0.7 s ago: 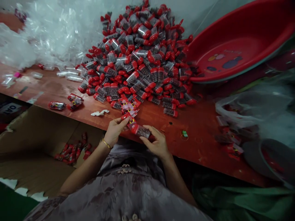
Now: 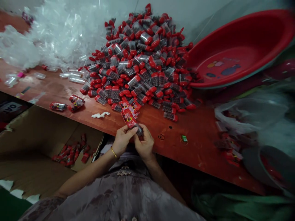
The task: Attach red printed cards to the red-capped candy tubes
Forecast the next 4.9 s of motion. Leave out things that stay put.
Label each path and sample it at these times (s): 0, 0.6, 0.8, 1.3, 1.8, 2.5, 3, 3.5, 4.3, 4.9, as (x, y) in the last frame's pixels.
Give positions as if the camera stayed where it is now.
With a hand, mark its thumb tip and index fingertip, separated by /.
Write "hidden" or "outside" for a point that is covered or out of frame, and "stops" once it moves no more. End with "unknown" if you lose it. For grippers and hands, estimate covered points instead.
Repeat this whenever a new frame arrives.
red-capped candy tube: (137, 129) (135, 127) (136, 126) (133, 126) (94, 125) hidden hidden hidden hidden hidden
red printed card: (129, 118) (125, 116) (127, 120) (127, 120) (90, 123) hidden hidden hidden hidden hidden
red-capped candy tube: (171, 116) (171, 116) (171, 116) (171, 116) (169, 114) (137, 130) stops
red printed card: hidden hidden hidden hidden hidden hidden hidden hidden (141, 100) (137, 108)
left hand: (137, 128)/(137, 126) (134, 122)/(135, 123) (135, 125)/(137, 130) (136, 124)/(139, 127) (97, 125)/(102, 126) (104, 115)/(101, 116) (125, 108)/(123, 104) (131, 105)/(127, 109) (130, 103)/(128, 100) (138, 109)/(137, 105)
right hand: (135, 133)/(137, 125) (137, 131)/(135, 126) (140, 128)/(137, 130) (135, 130)/(135, 133) (163, 117)/(164, 115) (136, 107)/(141, 112) (135, 105)/(133, 107) (139, 103)/(136, 107) (145, 101)/(142, 106) (142, 110)/(141, 117)

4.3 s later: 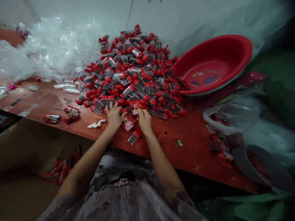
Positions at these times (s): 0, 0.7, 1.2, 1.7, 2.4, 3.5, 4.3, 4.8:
red-capped candy tube: (134, 138) (134, 138) (134, 138) (135, 137) (145, 147) (141, 139) (130, 137) hidden
red printed card: (136, 109) (132, 116) (133, 121) (125, 124) (130, 134) (129, 129) (123, 133) hidden
left hand: (126, 112)/(123, 109) (134, 117)/(133, 113) (136, 118)/(133, 121) (123, 122)/(120, 126) (130, 130)/(129, 131) (138, 134)/(136, 134) (132, 137)/(135, 140) (77, 148)/(84, 144)
right hand: (140, 109)/(138, 114) (138, 118)/(137, 125) (142, 120)/(137, 122) (132, 137)/(141, 139) (147, 149)/(145, 148) (140, 141)/(137, 141) (130, 140)/(134, 145) (145, 122)/(145, 119)

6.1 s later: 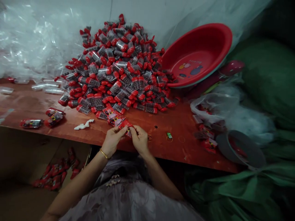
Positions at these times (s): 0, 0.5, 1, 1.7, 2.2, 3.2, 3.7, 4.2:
red-capped candy tube: hidden (144, 127) (143, 130) (141, 132) (137, 143) (132, 147) stops
red printed card: (125, 127) (123, 127) (119, 129) (119, 132) (121, 132) (121, 136) stops
left hand: (128, 127)/(127, 127) (122, 123)/(120, 125) (119, 126)/(117, 128) (119, 127)/(117, 131) (121, 127)/(121, 129) (123, 129)/(123, 132) stops
right hand: (133, 127)/(129, 129) (144, 127)/(141, 121) (136, 132)/(147, 126) (141, 135)/(143, 129) (141, 141)/(137, 141) (135, 145)/(133, 146) stops

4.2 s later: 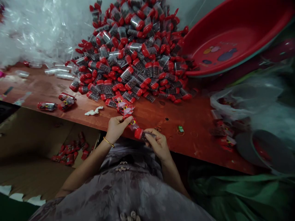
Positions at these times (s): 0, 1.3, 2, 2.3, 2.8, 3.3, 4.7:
red-capped candy tube: (142, 134) (138, 132) (147, 134) (144, 139) (142, 140) (82, 135) hidden
red printed card: (132, 123) (135, 120) (143, 126) (138, 131) (137, 135) (77, 135) hidden
left hand: (133, 118)/(132, 120) (142, 123)/(142, 127) (151, 139)/(151, 139) (152, 139)/(152, 138) (153, 140)/(155, 137) (90, 133)/(94, 132) (118, 98)/(124, 97)
right hand: (145, 134)/(142, 135) (143, 128)/(141, 127) (152, 139)/(145, 140) (149, 144)/(141, 140) (149, 149)/(143, 149) (133, 110)/(130, 107) (126, 108)/(128, 104)

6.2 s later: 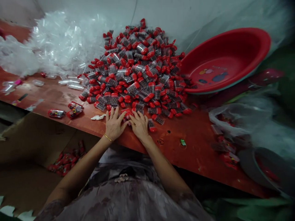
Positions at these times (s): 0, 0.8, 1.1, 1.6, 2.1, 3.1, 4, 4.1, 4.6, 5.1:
red-capped candy tube: (151, 126) (151, 126) (151, 126) (153, 127) (147, 130) (146, 145) (147, 141) (148, 140) (144, 139) (141, 137)
red printed card: hidden (133, 118) (134, 125) (135, 129) (133, 131) (135, 134) (138, 130) (138, 130) (136, 127) (134, 127)
left hand: (128, 122)/(125, 112) (132, 119)/(133, 122) (136, 125)/(134, 126) (135, 126)/(132, 130) (132, 128)/(130, 132) (136, 132)/(135, 133) (145, 138)/(143, 135) (146, 139)/(143, 135) (145, 134)/(143, 134) (142, 133)/(145, 132)
right hand: (129, 120)/(128, 116) (136, 121)/(132, 123) (138, 127)/(135, 132) (156, 127)/(147, 123) (150, 135)/(147, 131) (148, 149)/(146, 150) (148, 144)/(144, 145) (148, 142)/(145, 144) (142, 141)/(139, 143) (139, 141)/(136, 142)

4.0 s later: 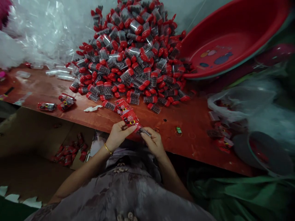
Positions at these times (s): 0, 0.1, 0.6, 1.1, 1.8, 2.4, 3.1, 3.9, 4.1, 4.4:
red-capped candy tube: (142, 130) (142, 129) (138, 128) (135, 126) (133, 121) (94, 122) hidden hidden hidden hidden
red printed card: (131, 120) (131, 120) (129, 117) (128, 117) (128, 114) (90, 121) hidden hidden hidden hidden
red-capped candy tube: (154, 108) (154, 108) (154, 108) (154, 108) (154, 108) (152, 107) (145, 116) stops
red printed card: hidden hidden hidden hidden hidden hidden hidden (121, 106) (123, 109) (126, 114)
left hand: (138, 127)/(136, 124) (139, 128)/(137, 125) (138, 123)/(137, 124) (134, 122)/(140, 122) (133, 120)/(134, 124) (96, 122)/(99, 124) (105, 129)/(104, 123) (122, 112)/(118, 106) (121, 108)/(123, 108) (128, 113)/(127, 114)
right hand: (141, 133)/(138, 134) (142, 131)/(139, 133) (136, 130)/(134, 132) (133, 130)/(130, 132) (133, 127)/(132, 130) (142, 113)/(144, 109) (124, 110)/(122, 107) (124, 111)/(121, 107) (125, 113)/(127, 104) (130, 114)/(129, 118)

